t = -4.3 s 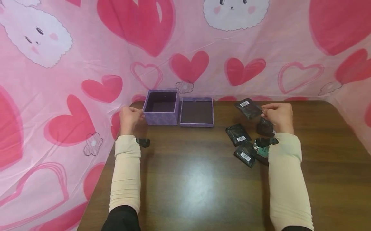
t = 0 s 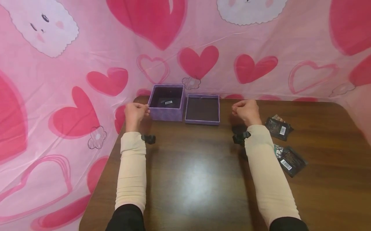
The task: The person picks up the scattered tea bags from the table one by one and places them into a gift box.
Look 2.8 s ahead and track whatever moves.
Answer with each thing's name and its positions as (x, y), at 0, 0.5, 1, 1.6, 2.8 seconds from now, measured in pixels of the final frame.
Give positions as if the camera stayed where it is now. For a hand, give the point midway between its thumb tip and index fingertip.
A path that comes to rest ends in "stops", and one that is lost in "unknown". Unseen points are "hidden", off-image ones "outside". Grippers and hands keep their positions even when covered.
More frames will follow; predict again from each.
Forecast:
black tea bag with barcode: (238, 133) (238, 133) (238, 133) (244, 133) (226, 109)
right hand: (234, 108) (244, 120) (248, 122) (251, 122) (236, 101)

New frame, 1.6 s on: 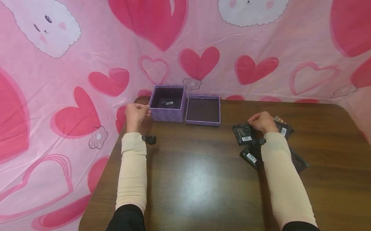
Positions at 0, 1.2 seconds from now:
black tea bag with barcode: (244, 134) (226, 110)
right hand: (251, 123) (237, 102)

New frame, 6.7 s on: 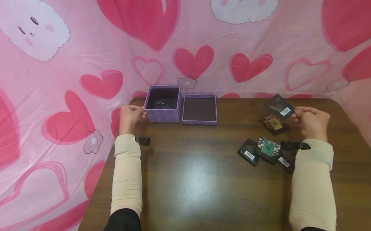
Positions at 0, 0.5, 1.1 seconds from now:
black tea bag with barcode: (281, 107) (259, 100) (220, 95)
right hand: (297, 108) (275, 100) (236, 94)

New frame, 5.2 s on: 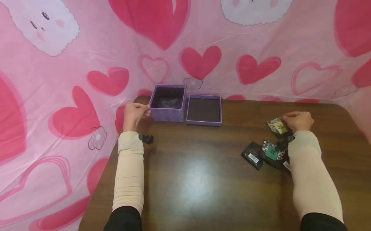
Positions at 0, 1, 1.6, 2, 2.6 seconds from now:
tea bag with yellow label: (279, 127) (278, 127) (272, 110) (250, 105) (218, 99)
right hand: (284, 116) (290, 116) (284, 103) unknown

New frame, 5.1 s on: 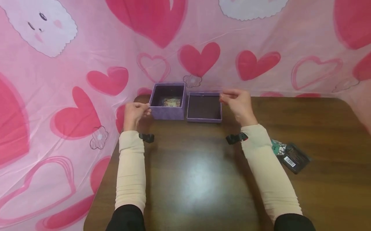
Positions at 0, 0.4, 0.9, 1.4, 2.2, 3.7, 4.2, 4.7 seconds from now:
tea bag with green label: (278, 148) (278, 148) (278, 148) (278, 148) (273, 148) (285, 132) (267, 120) (241, 111)

